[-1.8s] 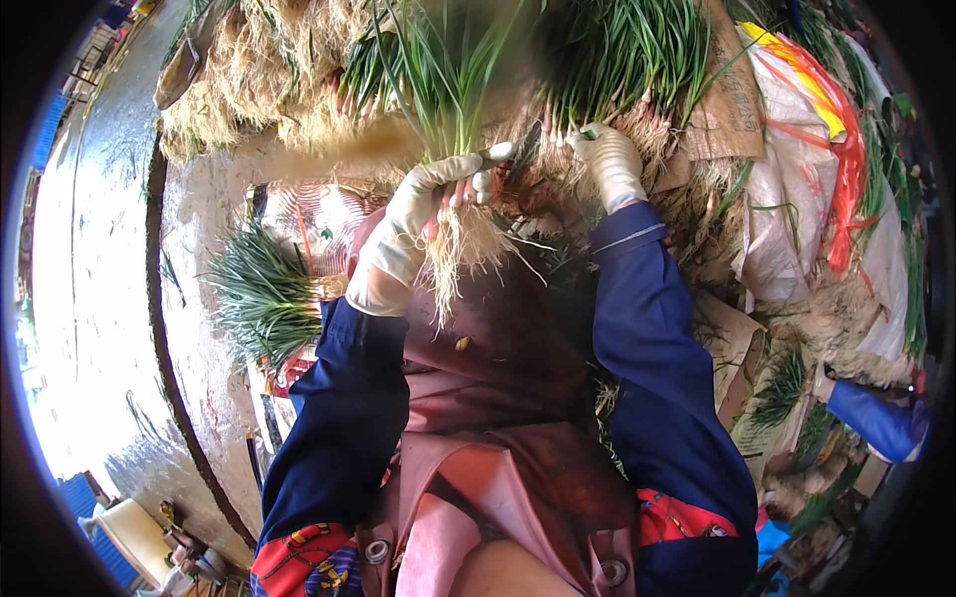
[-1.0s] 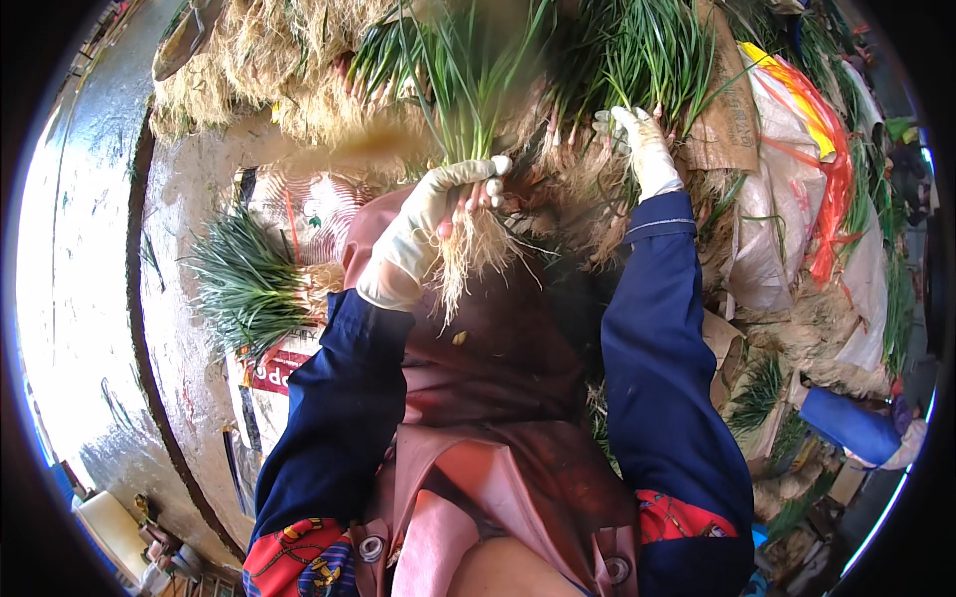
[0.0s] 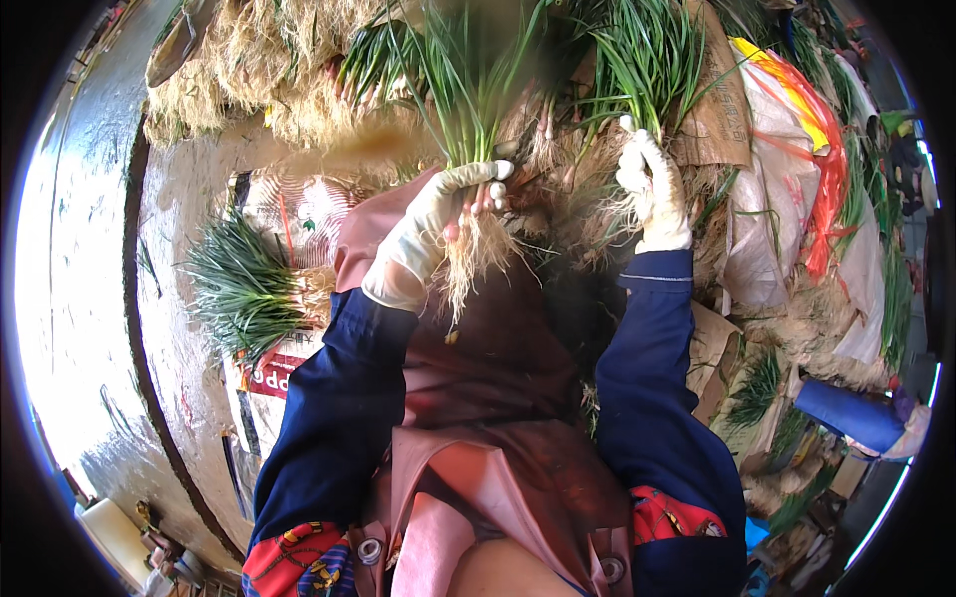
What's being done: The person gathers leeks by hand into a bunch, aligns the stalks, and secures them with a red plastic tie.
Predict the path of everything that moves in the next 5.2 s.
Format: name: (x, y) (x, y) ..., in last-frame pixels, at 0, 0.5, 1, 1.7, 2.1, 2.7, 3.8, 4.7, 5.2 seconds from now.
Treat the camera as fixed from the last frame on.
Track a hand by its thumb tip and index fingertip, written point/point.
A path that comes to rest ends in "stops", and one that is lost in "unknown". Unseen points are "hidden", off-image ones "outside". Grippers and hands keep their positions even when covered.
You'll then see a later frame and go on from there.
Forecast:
bunch of leeks: (471, 134) (509, 141) (504, 146) (493, 162) (499, 177) (499, 171) (440, 118) (463, 138) (492, 152)
small handful of leeks: (647, 97) (769, 164) hidden hidden hidden hidden hidden hidden hidden
single leek: hidden hidden (628, 165) (557, 158) (552, 176) (548, 177) hidden hidden hidden
single leek: hidden hidden hidden hidden hidden hidden (592, 84) (571, 124) (548, 144)
left hand: (489, 167)/(510, 153) (533, 172)/(547, 161) (531, 182)/(537, 174) (520, 197)/(525, 194) (529, 205)/(527, 215) (529, 204)/(533, 217) (449, 157)/(482, 150) (494, 178)/(512, 166) (516, 188)/(536, 180)
right hand: (643, 139)/(624, 123) (756, 208)/(743, 198) (600, 235)/(604, 232) (525, 217)/(542, 215) (528, 227)/(535, 222) (572, 153)/(529, 162) (586, 109)/(609, 107) (554, 179)/(560, 181) (537, 162)/(521, 167)

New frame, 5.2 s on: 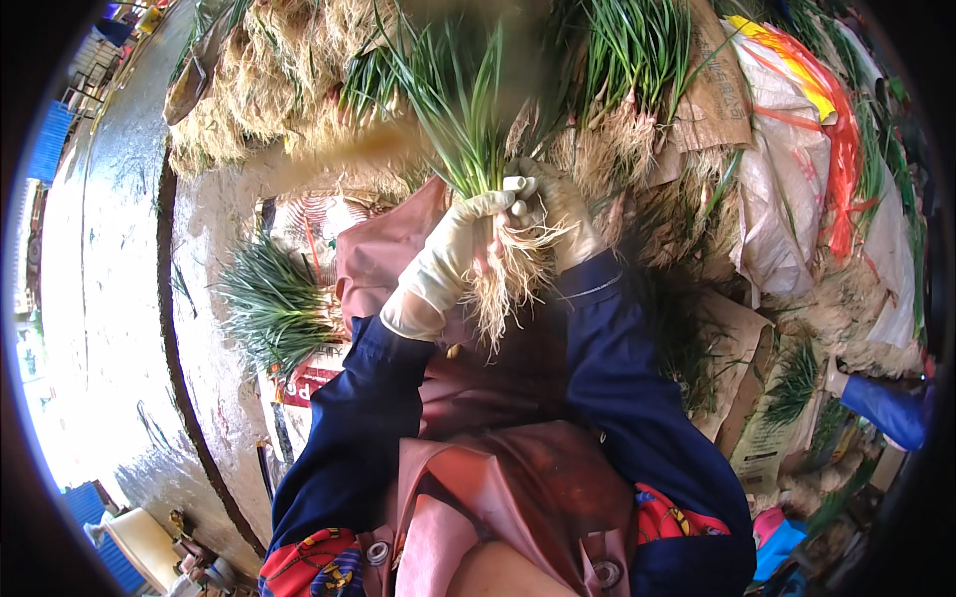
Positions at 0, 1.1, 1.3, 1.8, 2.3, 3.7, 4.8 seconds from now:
bunch of leeks: (478, 161) (515, 164) (480, 174) (428, 171) (455, 160) (488, 179) (474, 154)
single leek: hidden hidden (561, 128) (710, 140) (561, 120) (525, 142) (506, 146)
left hand: (504, 193)/(526, 183) (555, 225)/(561, 209) (495, 214)/(522, 198) (456, 211)/(478, 182) (469, 196)/(491, 174) (489, 210)/(504, 191) (502, 181)/(521, 178)
right hand: (528, 166)/(515, 172) (526, 210)/(520, 196) (555, 153)/(545, 151) (679, 139)/(665, 133) (548, 145)/(570, 151) (543, 191)/(544, 187) (530, 153)/(525, 156)

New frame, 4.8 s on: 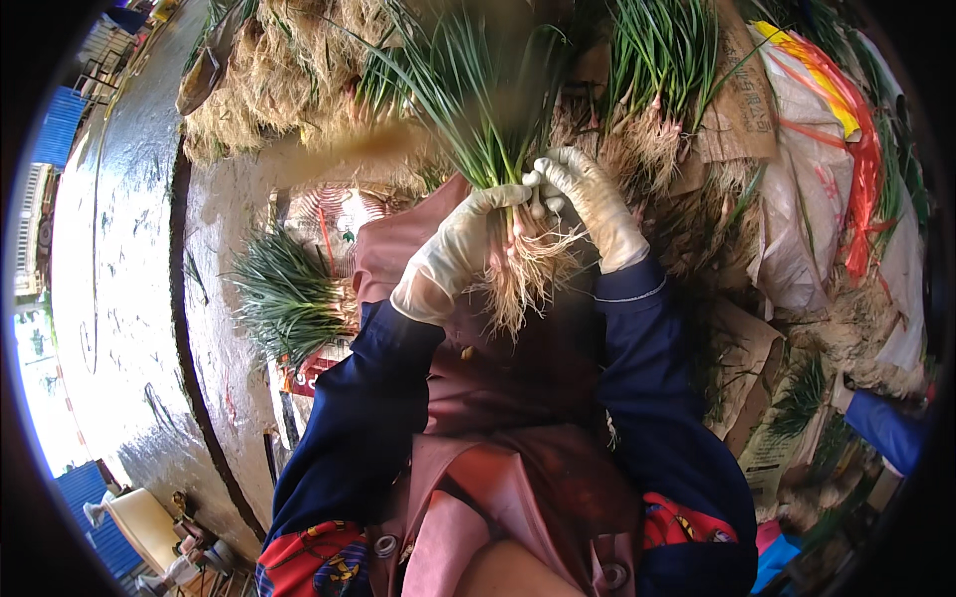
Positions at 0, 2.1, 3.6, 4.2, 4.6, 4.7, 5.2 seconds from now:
bunch of leeks: (494, 157) (500, 162) (241, 388) (317, 338) (266, 379) (267, 368) (326, 326)
thick bunch of leeks: (299, 301) (299, 301) (300, 295) (310, 291) (303, 287) (298, 285) (315, 288)
left hand: (522, 186)/(541, 184) (522, 192)/(541, 185) (250, 373)/(251, 360) (336, 324)/(335, 313) (282, 369)/(281, 356) (283, 357)/(282, 343) (348, 307)/(351, 304)
right hand: (552, 159)/(546, 160) (564, 169)/(575, 163) (334, 308)/(342, 288) (348, 312)/(326, 265) (333, 296)/(320, 270) (326, 294)/(318, 274) (345, 303)/(329, 269)

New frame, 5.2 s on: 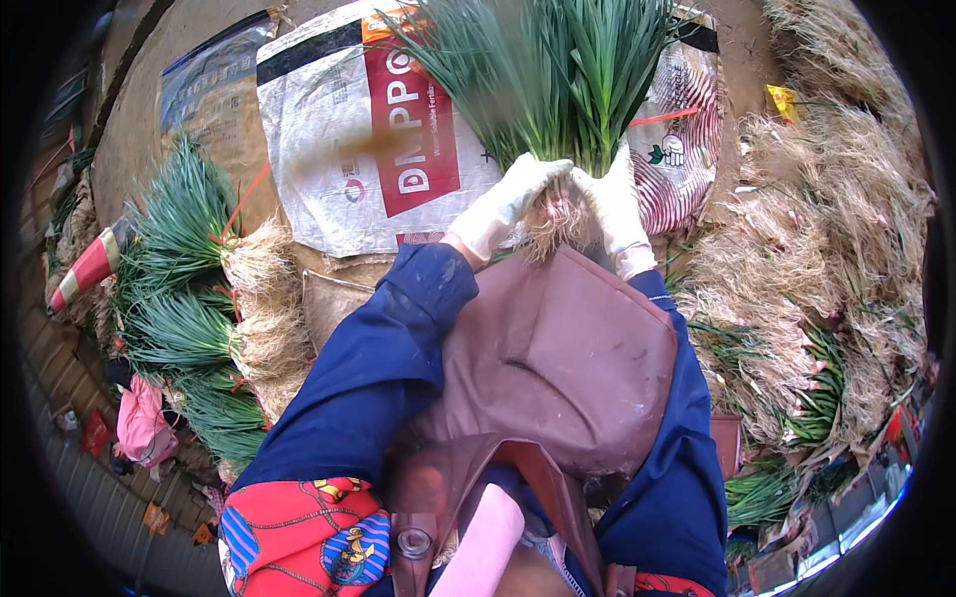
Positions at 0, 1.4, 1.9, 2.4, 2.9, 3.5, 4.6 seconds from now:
bunch of leeks: (523, 119) (547, 116) (547, 102) (551, 108) (541, 89) (542, 107) (546, 95)
red plastic tie: (663, 116) (663, 116) (663, 116) (663, 116) (663, 116) (651, 120) (651, 150)
left hand: (567, 174)/(570, 176) (569, 175)/(516, 140) (545, 176)/(536, 149) (561, 168)/(520, 146) (569, 151)/(491, 133) (569, 167)/(496, 140) (437, 86)/(440, 94)
right hand: (574, 169)/(622, 134) (602, 145)/(609, 136) (563, 144)/(567, 141) (640, 147)/(644, 145) (577, 135)/(574, 120) (638, 118)/(636, 136) (671, 147)/(662, 135)

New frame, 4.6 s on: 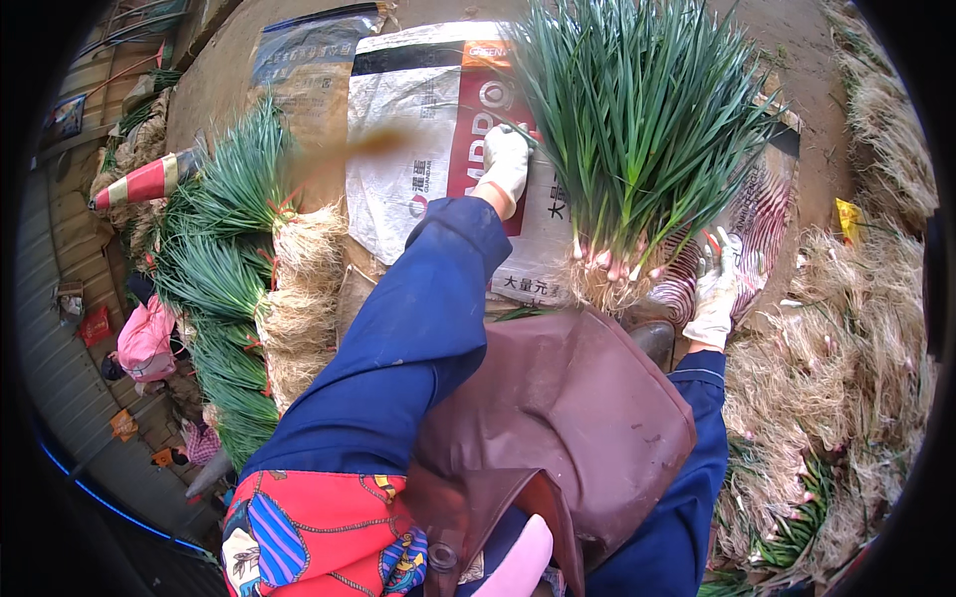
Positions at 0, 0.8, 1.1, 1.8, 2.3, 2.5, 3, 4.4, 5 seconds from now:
bunch of leeks: (624, 164) (619, 154) (617, 144) (667, 136) (642, 191) (640, 192) (637, 183) stops
red plastic tie: (711, 245) (604, 222) (603, 207) (593, 204) (577, 209) (570, 209) (561, 204) (556, 188) (565, 193)
left hand: (524, 128)/(524, 136) (590, 222)/(593, 224) (581, 236)/(567, 193) (569, 216)/(559, 166) (531, 214)/(501, 155) (525, 199)/(496, 159) (554, 214)/(531, 163) (571, 207)/(567, 163) (528, 245)/(526, 233)
right hand: (730, 246)/(725, 231) (582, 230)/(575, 205) (576, 219)/(564, 227) (582, 201)/(563, 218) (594, 232)/(581, 260) (593, 233)/(580, 262) (592, 227)/(581, 252) (597, 203)/(579, 224) (608, 200)/(585, 222)

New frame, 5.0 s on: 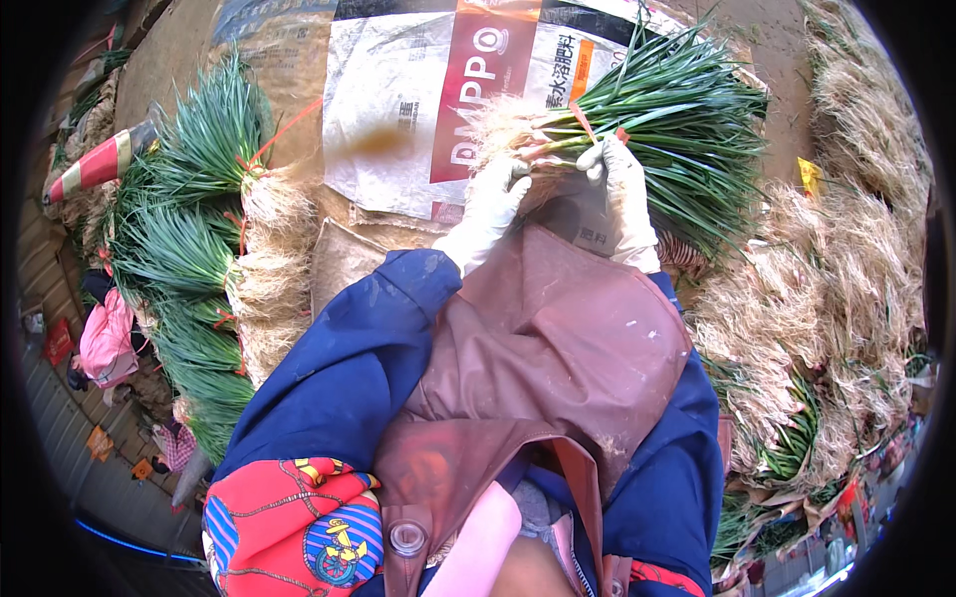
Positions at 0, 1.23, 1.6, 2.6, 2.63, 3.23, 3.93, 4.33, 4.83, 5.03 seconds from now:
bunch of leeks: (627, 127) (647, 137) (645, 128) (651, 132) (650, 130) (640, 118) (629, 127) (635, 127) (633, 129) (643, 137)
red plastic tie: (584, 125) (581, 141) (582, 150) (589, 125) (588, 123) (570, 128) (564, 133) (564, 140) (567, 144) (586, 157)
left hand: (525, 182)/(522, 170) (585, 160)/(592, 163) (586, 132)/(591, 140) (571, 140)/(564, 145) (569, 142)/(562, 145) (576, 139)/(568, 127) (556, 129)/(550, 123) (562, 119)/(561, 120) (548, 129)/(553, 134) (587, 135)/(597, 138)
right hand: (607, 139)/(586, 158) (578, 152)/(579, 154) (585, 181)/(585, 186) (598, 111)/(599, 107) (595, 110)/(595, 106) (559, 116)/(554, 81) (568, 108)/(566, 71) (571, 126)/(566, 109) (587, 135)/(586, 134) (592, 189)/(594, 188)

